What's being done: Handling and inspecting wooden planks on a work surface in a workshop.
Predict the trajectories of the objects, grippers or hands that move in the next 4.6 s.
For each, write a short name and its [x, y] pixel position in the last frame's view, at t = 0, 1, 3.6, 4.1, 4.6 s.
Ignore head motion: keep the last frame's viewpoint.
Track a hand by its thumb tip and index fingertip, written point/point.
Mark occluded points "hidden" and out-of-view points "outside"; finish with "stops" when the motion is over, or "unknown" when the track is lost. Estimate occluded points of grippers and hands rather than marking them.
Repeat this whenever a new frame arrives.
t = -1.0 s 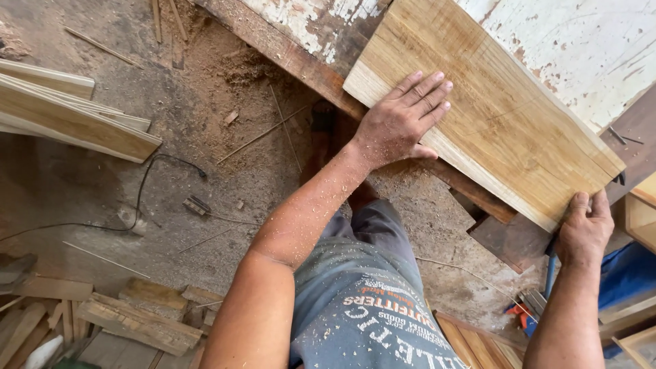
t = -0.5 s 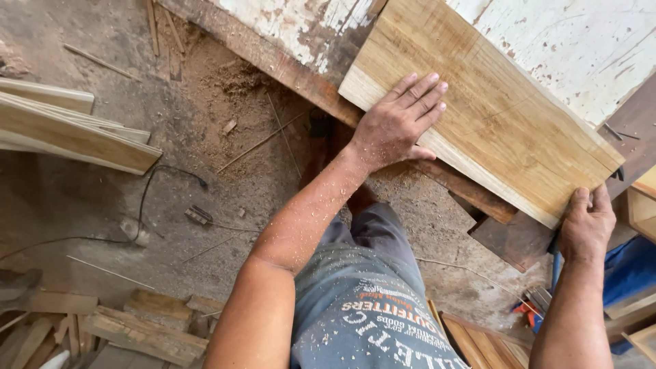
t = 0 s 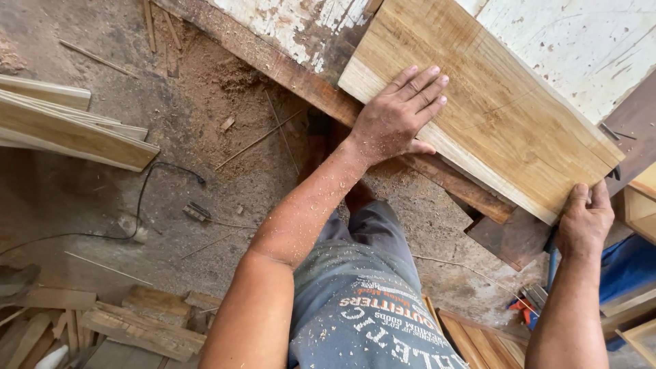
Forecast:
wide light-brown wooden plank: [480, 106] [494, 99] [514, 87] [458, 214] [439, 238]
left hand: [438, 157]/[438, 96] [448, 146]/[447, 86] [465, 110]/[467, 49] outside [56, 105]/[74, 111]
right hand: [579, 183]/[583, 166] [591, 173]/[597, 154] unknown

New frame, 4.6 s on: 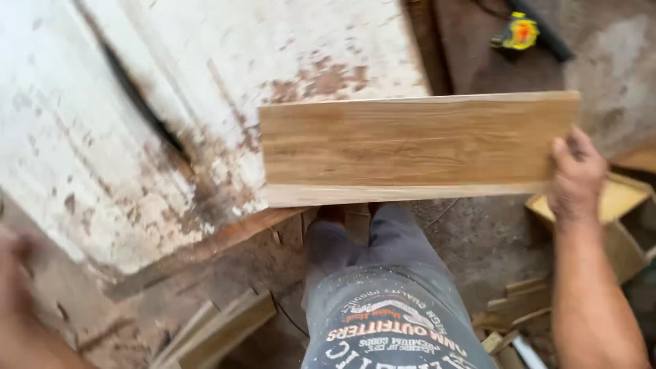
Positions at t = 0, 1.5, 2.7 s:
wide light-brown wooden plank: [415, 149] [328, 365] outside
left hand: [82, 345]/[102, 334] outside outside
right hand: [556, 137]/[564, 118] [268, 257]/[286, 242] [344, 269]/[317, 272]

